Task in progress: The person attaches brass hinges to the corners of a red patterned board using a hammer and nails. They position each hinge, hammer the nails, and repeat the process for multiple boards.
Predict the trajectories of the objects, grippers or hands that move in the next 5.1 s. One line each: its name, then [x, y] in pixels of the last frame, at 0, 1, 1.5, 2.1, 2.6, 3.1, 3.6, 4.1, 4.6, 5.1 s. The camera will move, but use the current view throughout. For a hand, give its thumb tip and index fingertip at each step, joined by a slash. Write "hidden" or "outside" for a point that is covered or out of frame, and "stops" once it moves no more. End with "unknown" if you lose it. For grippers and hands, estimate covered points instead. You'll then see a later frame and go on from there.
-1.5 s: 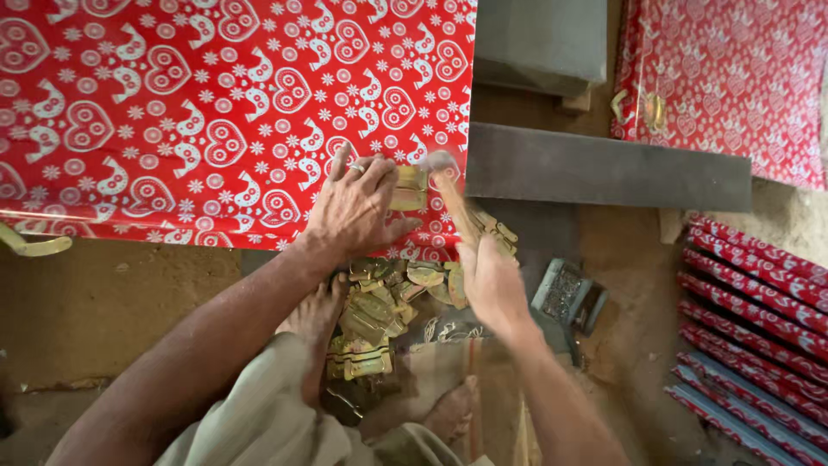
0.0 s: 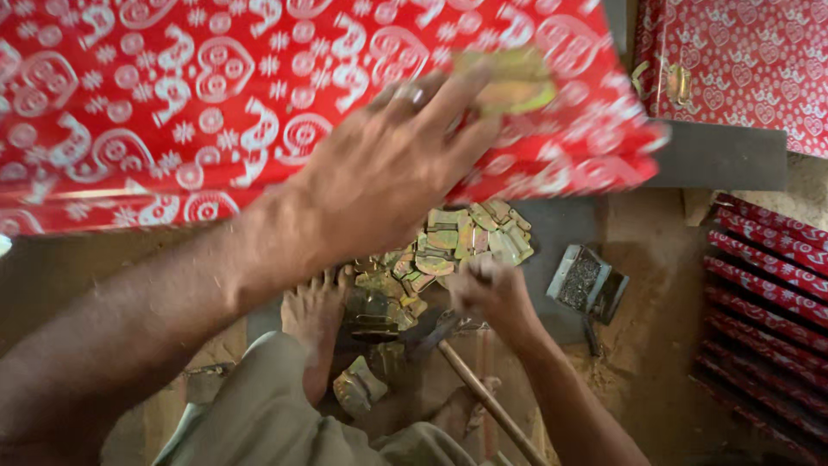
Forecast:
red patterned board: [298, 91] [253, 147] [257, 143] [261, 149] [254, 141] [251, 137] [277, 135] [252, 127] [260, 111] [259, 102]
wooden-handled hammer: [476, 386] [462, 376] [474, 331] [477, 208] [454, 213] [479, 210] [737, 190] [497, 228] [472, 200] [457, 207]
brass hinge: [507, 82] [429, 195] [426, 191] [432, 192] [433, 190] [431, 191] [427, 195] [430, 192] stops
left hand: [424, 172]/[472, 124] [396, 239]/[411, 220] [396, 242]/[412, 215] [404, 246]/[420, 221] [402, 244]/[420, 219] [403, 246]/[420, 219] [394, 252]/[412, 226] [404, 244]/[417, 217] [407, 243]/[426, 215] [412, 245]/[431, 217]
right hand: [457, 278]/[463, 295] [487, 411]/[492, 400] [492, 360]/[504, 364] [480, 253]/[489, 245] [476, 251]/[491, 249] [490, 246]/[496, 245] [716, 130]/[696, 149] [516, 267]/[511, 274] [489, 248]/[495, 242] [470, 246]/[489, 257]

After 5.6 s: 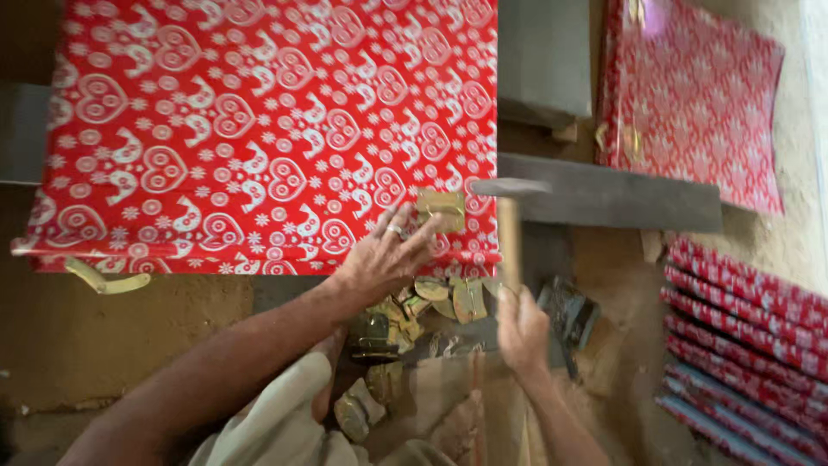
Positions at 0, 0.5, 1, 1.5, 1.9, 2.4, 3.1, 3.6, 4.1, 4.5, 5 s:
red patterned board: [272, 132] [282, 140] [291, 139] [367, 142] [458, 139] [472, 164] [450, 131] stops
wooden-handled hammer: [510, 252] [439, 405] [438, 417] stops
brass hinge: [441, 211] [440, 212] [438, 211] [533, 160] [580, 159] [572, 168] stops
brass hinge: hidden hidden hidden hidden hidden hidden [296, 355] [307, 348] [299, 244] [363, 166] [361, 166]
left hand: [417, 265]/[436, 233] [434, 298]/[432, 209] [369, 295]/[376, 222] [265, 239]/[278, 210] [384, 193]/[401, 170] [399, 270]/[416, 245] [293, 379]/[304, 328] [312, 366]/[299, 303] [328, 267]/[304, 242] [367, 183]/[363, 165] [354, 180]/[348, 160]
right hand: [504, 298]/[502, 304] [459, 444]/[473, 452] [417, 345]/[415, 336] [486, 263]/[495, 259] [413, 225]/[435, 190] [410, 307]/[415, 287] [541, 319]/[541, 313] [562, 332]/[561, 322] [476, 318]/[472, 312] [476, 321]/[473, 314] [460, 328]/[457, 324]

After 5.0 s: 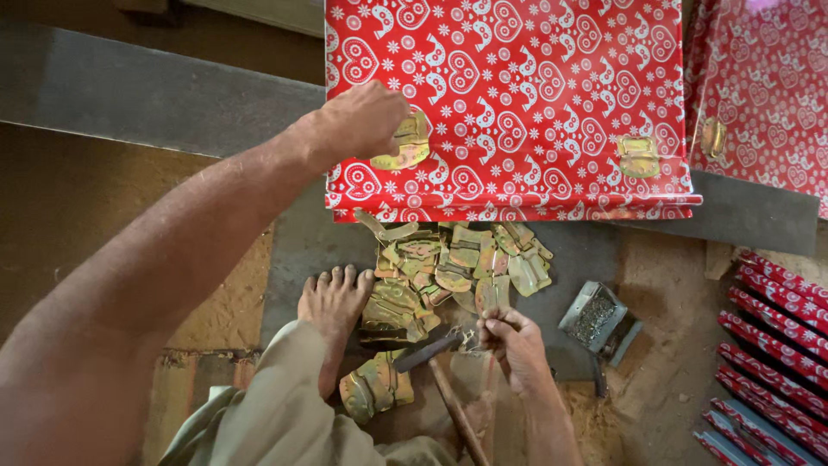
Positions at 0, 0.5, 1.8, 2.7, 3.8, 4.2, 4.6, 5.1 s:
red patterned board: [507, 101] [507, 101] [507, 101] [529, 110] [493, 115] [489, 125] stops
wooden-handled hammer: [453, 404] [453, 404] [453, 404] [453, 404] [453, 404] [455, 401] [478, 383] [461, 204]
brass hinge: [404, 140] [404, 148] [406, 148] [449, 74] [417, 96] [385, 150] [393, 150] [397, 148]
left hand: [395, 154]/[390, 132] [384, 174]/[401, 138] [399, 211]/[396, 122] [379, 136]/[409, 95] [379, 169]/[409, 128] [354, 207]/[381, 167] [374, 234]/[377, 169] [384, 162]/[389, 163]
right hand: [491, 321]/[488, 317] [482, 323]/[478, 317] [465, 322]/[457, 314] [441, 204]/[438, 206] [441, 231]/[444, 220] [463, 424]/[477, 411] [491, 415]/[499, 412] [470, 251]/[480, 248]

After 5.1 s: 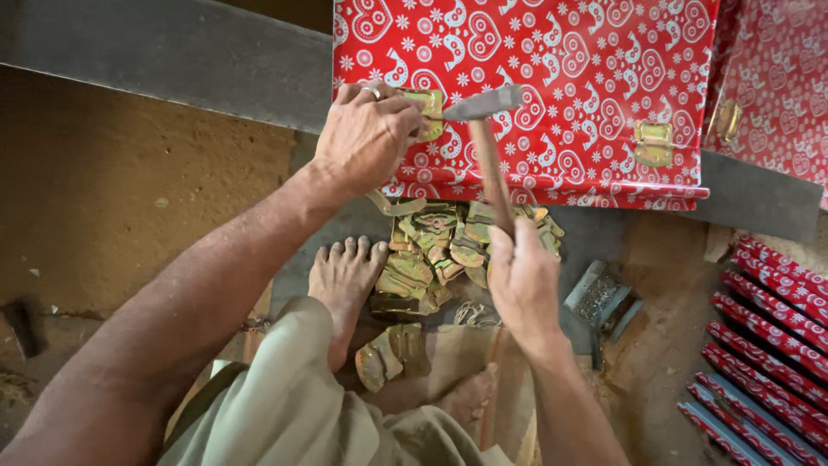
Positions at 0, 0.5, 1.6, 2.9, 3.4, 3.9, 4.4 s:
red patterned board: [520, 93] [522, 80] [523, 61] [528, 33] [536, 59] [545, 49] [538, 65]
wooden-handled hammer: [493, 179] [491, 178] [498, 193] [496, 206] [532, 384] [478, 328] [488, 367]
left hand: [408, 128]/[412, 129] [406, 129]/[418, 130] [414, 134]/[426, 125] [410, 138]/[425, 129] [388, 146]/[381, 105] [387, 141]/[380, 109] [388, 200]/[376, 112]
right hand: [498, 228]/[506, 225] [498, 226]/[509, 227] [506, 234]/[505, 242] [487, 243]/[498, 253] [531, 335]/[530, 340] [472, 348]/[477, 353] [470, 317]/[463, 310]

